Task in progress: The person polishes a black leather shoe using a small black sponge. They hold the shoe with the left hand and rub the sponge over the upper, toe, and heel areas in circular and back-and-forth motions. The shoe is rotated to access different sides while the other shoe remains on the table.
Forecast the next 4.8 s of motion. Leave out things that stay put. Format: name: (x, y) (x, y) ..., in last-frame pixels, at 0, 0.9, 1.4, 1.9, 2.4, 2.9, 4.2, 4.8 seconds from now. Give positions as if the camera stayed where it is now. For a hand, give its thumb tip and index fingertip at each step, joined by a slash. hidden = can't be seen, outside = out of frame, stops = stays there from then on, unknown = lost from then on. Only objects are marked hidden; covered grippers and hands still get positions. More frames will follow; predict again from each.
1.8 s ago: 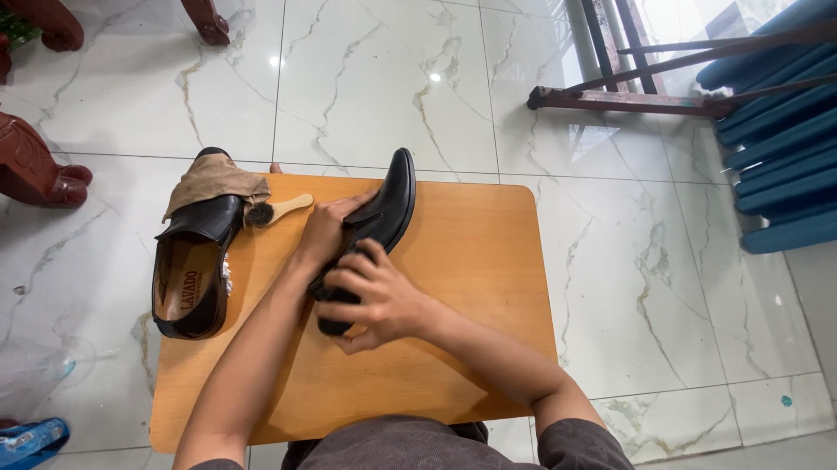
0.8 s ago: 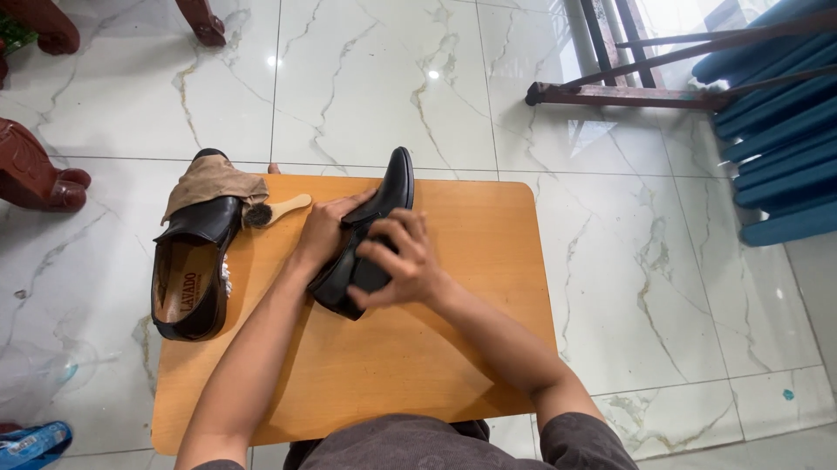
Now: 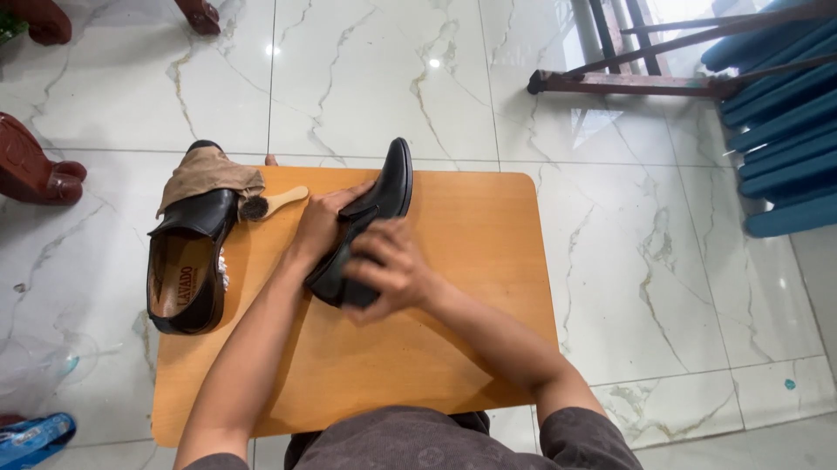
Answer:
black leather shoe: (368, 221) (368, 257) (371, 256) (377, 254) (372, 250) (377, 256) (380, 231) (373, 242)
small black polishing sponge: (365, 282) (409, 218) (417, 198) (436, 172) (434, 179) (441, 169) (395, 187) (402, 183)
left hand: (364, 208)/(373, 182) (362, 234)/(386, 204) (356, 233)/(390, 204) (354, 236)/(387, 209) (355, 233)/(391, 203) (364, 235)/(382, 216) (367, 219)/(355, 156) (383, 231)/(369, 164)
right hand: (341, 300)/(348, 266) (383, 236)/(394, 205) (392, 216)/(401, 186) (415, 190)/(416, 166) (416, 189)/(414, 165) (416, 175)/(419, 161) (408, 165)/(405, 188) (419, 180)/(414, 186)

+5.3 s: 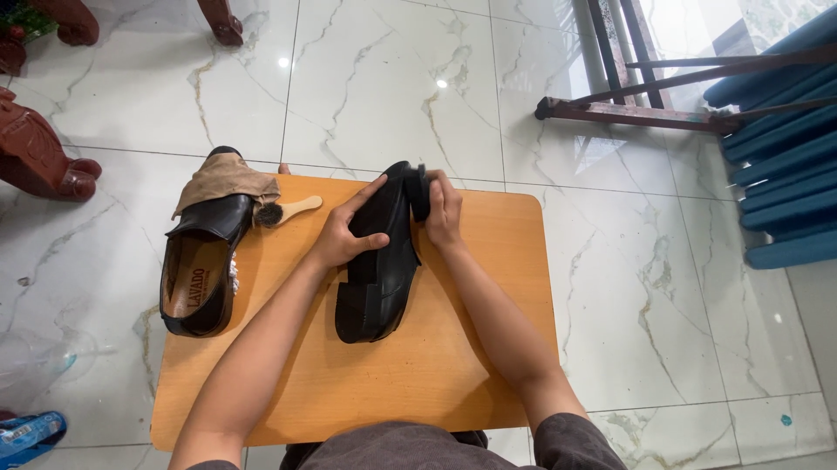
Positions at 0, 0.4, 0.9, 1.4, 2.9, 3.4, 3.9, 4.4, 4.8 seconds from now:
black leather shoe: (381, 255) (378, 251) (375, 239) (380, 237) (371, 251) (366, 261) (366, 266) stops
small black polishing sponge: (418, 193) (413, 207) (406, 213) (411, 224) (417, 211) (411, 230) (423, 208) (426, 205) (421, 213)
left hand: (392, 241)/(385, 177) (380, 228)/(377, 173) (374, 215)/(358, 162) (384, 211)/(361, 162) (388, 236)/(381, 177) (388, 246)/(390, 190) (387, 252)/(390, 196) (384, 251)/(389, 202) (387, 253)/(391, 206)
right hand: (436, 186)/(418, 182) (426, 201)/(405, 193) (411, 205)/(400, 198) (414, 196)/(411, 205) (429, 180)/(431, 198) (422, 188)/(429, 206) (436, 175)/(434, 192) (443, 172)/(439, 190) (436, 178)/(437, 197)

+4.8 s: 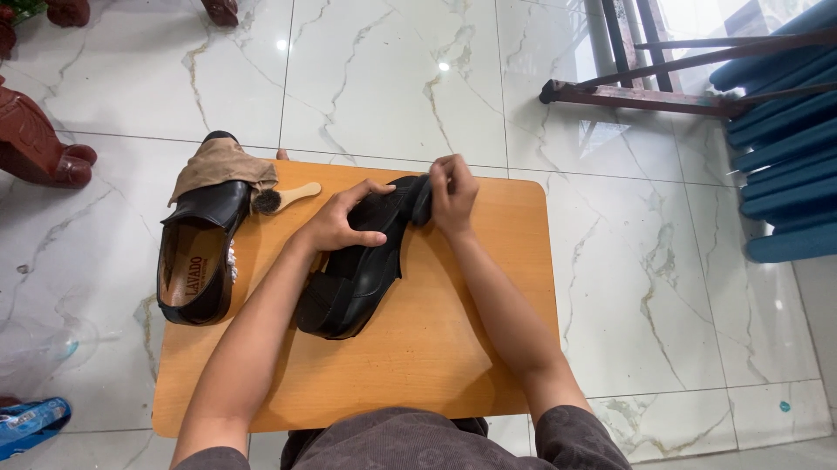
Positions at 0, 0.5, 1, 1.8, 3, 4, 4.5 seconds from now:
small black polishing sponge: (421, 201) (413, 215) (428, 192) (408, 217) (391, 248) (400, 225) (424, 192)
left hand: (386, 242)/(390, 193) (384, 240)/(390, 190) (383, 240)/(390, 189) (387, 229)/(385, 174) (387, 222)/(377, 168) (385, 228)/(384, 172) (382, 233)/(387, 181)
right hand: (436, 165)/(437, 184) (427, 168)/(432, 190) (442, 159)/(438, 178) (413, 180)/(426, 199) (383, 208)/(409, 221) (404, 183)/(421, 200) (439, 162)/(441, 180)

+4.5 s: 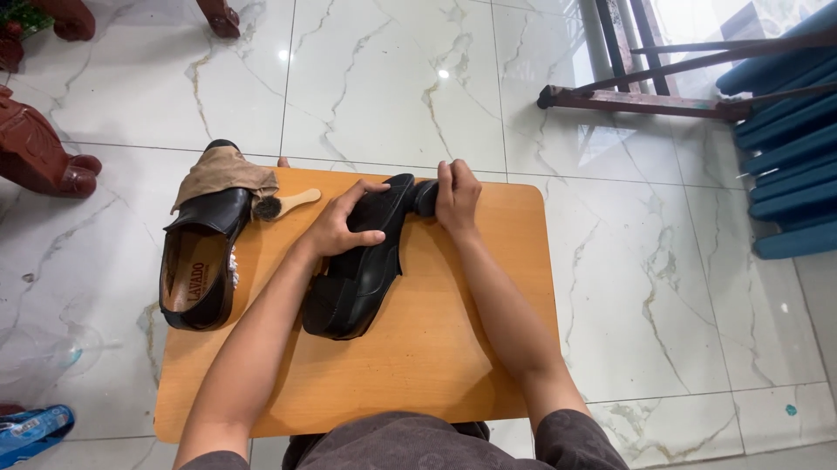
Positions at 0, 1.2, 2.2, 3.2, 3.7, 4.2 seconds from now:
black leather shoe: (361, 258) (357, 265) (374, 261) (376, 251) (366, 251) (366, 252)
small black polishing sponge: (425, 198) (424, 206) (405, 214) (395, 213) (390, 225) (384, 219)
left hand: (383, 239)/(388, 188) (376, 245)/(388, 198) (380, 237)/(384, 176) (371, 222)/(361, 161) (357, 225)/(355, 158) (351, 223)/(353, 161)
right hand: (439, 169)/(441, 187) (441, 173)/(434, 190) (427, 176)/(412, 201) (403, 212)/(414, 209) (406, 224)/(414, 219) (394, 225)/(405, 212)

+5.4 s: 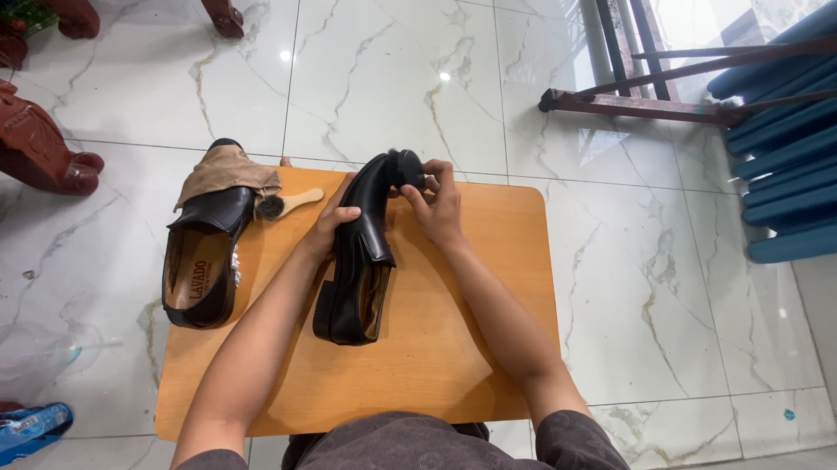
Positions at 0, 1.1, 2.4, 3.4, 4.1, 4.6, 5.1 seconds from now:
small black polishing sponge: (407, 171) (403, 186) (408, 180) (385, 211) (385, 214) (378, 221) (400, 183)
left hand: (360, 213)/(373, 178) (350, 199)/(375, 185) (356, 204)/(378, 189) (353, 202)/(373, 189) stops
right hand: (402, 188)/(424, 173) (397, 199)/(405, 177) (406, 195)/(409, 173) (388, 221)/(395, 190) (391, 224)/(392, 195) (385, 229)/(386, 204) (397, 194)/(404, 177)

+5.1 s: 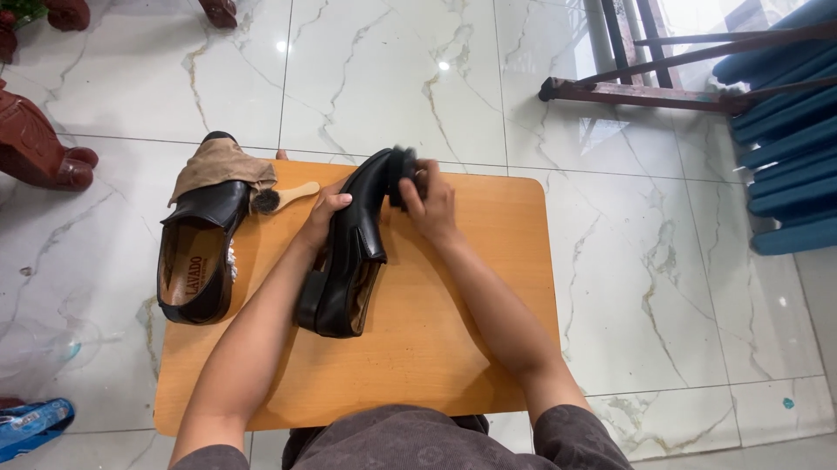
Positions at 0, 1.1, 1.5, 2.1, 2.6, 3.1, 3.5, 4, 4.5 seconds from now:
black leather shoe: (351, 244) (359, 240) (366, 245) (366, 245) (366, 245) (370, 253) (363, 248) stops
small black polishing sponge: (402, 176) (397, 190) (395, 200) (398, 199) (400, 229) (402, 217) (393, 225) stops
left hand: (349, 198)/(371, 179) (349, 197)/(369, 163) (356, 203)/(370, 157) (357, 203)/(370, 157) (360, 202)/(372, 161) (362, 204)/(378, 166) (355, 202)/(371, 162) stops
right hand: (399, 187)/(406, 170) (397, 188)/(398, 189) (399, 184)/(395, 198) (407, 180)/(395, 195) (402, 204)/(391, 207) (401, 205)/(402, 213) (399, 213)/(392, 210) (401, 201)/(389, 207) (398, 205)/(388, 207)

